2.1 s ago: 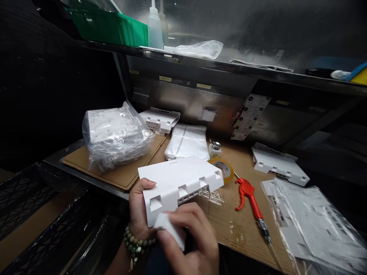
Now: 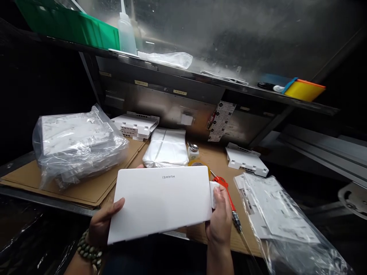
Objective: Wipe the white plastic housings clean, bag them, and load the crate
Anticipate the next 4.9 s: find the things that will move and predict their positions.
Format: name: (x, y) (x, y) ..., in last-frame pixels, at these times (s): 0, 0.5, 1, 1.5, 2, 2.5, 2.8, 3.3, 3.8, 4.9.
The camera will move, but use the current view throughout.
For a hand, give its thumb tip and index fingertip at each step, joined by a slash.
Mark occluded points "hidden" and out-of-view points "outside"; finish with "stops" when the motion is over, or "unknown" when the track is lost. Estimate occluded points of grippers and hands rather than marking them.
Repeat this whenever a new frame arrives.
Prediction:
white plastic housing: (162, 202) (165, 199) (162, 199) (170, 190) (152, 186) (150, 183) (138, 186) (136, 193) (145, 205) (155, 189)
small white wipe: (214, 194) (241, 203) (207, 198) (195, 210) (132, 233) (178, 202) (197, 192) (207, 187) (207, 172) (182, 160)
left hand: (126, 194)/(134, 178) (155, 209)/(154, 202) (159, 207)/(158, 203) (139, 179)/(153, 175) (141, 181)/(131, 162) (124, 183)/(131, 173) (102, 182)/(110, 171) (109, 192)/(110, 182) (115, 205)/(114, 188) (158, 185)/(147, 163)
right hand: (217, 188)/(211, 188) (242, 199)/(240, 193) (209, 202)/(206, 193) (197, 213)/(195, 207) (139, 233)/(133, 223) (180, 205)/(178, 196) (203, 195)/(200, 186) (208, 191)/(205, 183) (210, 176)/(206, 167) (186, 167)/(185, 158)

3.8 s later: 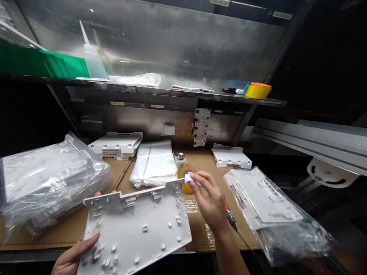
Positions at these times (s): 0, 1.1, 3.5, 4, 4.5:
white plastic housing: (138, 228) (137, 209) hidden (167, 226) (215, 212)
small white wipe: (189, 179) (159, 174) (188, 179) stops
red air blow gun: (228, 211) (228, 211) (217, 211) (214, 192) (214, 192)
left hand: (101, 237)/(100, 218) (140, 204)/(127, 184) unknown
right hand: (193, 181)/(189, 174) (166, 179)/(163, 170) (211, 205)/(204, 211) (213, 220)/(199, 208) (246, 220)/(236, 209)

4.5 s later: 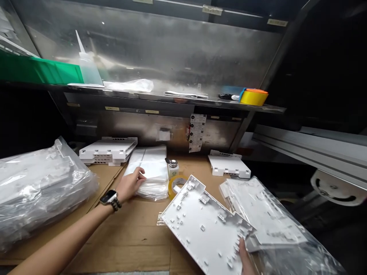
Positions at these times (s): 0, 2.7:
white plastic housing: (206, 229) (136, 244)
clear plastic bag: (149, 170) (151, 186)
left hand: (147, 179)/(145, 175) (155, 201)/(153, 190)
right hand: (239, 242)/(230, 226) (174, 206)/(164, 204)

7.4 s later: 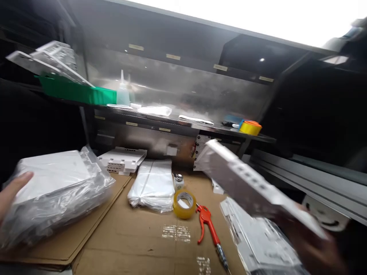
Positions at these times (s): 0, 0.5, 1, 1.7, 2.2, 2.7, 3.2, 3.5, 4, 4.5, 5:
white plastic housing: hidden (138, 245) (141, 250) (156, 247) (151, 233) (146, 237) (150, 238) (153, 239) (148, 240) (115, 226) (130, 211)
small white wipe: (184, 203) (184, 203) (184, 203) (184, 203) (184, 203) (184, 203) (184, 203) (184, 203) (184, 203) (183, 200) (180, 176)

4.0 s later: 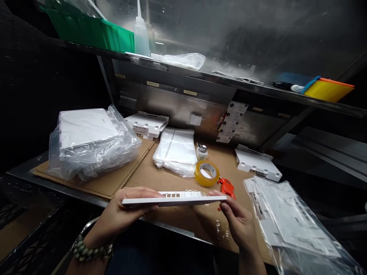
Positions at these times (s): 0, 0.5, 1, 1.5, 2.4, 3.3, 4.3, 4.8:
white plastic housing: (175, 199) (144, 182) (157, 171) (156, 170) (167, 175) (174, 182) (172, 185) (160, 179)
small white wipe: (206, 173) (204, 170) (204, 147) (203, 146) (178, 181) (218, 170) (187, 205) (160, 222)
left hand: (157, 207)/(162, 200) (138, 195)/(140, 184) (153, 186)/(158, 175) (153, 183)/(157, 176) (163, 191)/(172, 184) (167, 198)/(172, 191) (147, 174)/(161, 171) (140, 169)/(140, 158)
right hand: (221, 201)/(215, 193) (200, 166)/(204, 167) (204, 145)/(206, 146) (206, 146)/(204, 148) (176, 189)/(176, 182) (216, 167)/(215, 164) (187, 210)/(186, 199) (150, 224)/(147, 216)

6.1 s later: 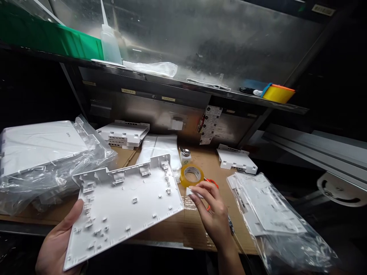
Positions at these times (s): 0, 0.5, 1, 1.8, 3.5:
white plastic housing: (126, 208) (133, 214) (140, 220) (151, 196) hidden
small white wipe: (192, 192) (194, 177) (194, 175) (170, 180) (192, 177)
right hand: (193, 197)/(189, 190) (197, 182)/(194, 174) (198, 179)/(194, 174) (173, 188)/(168, 179) unknown

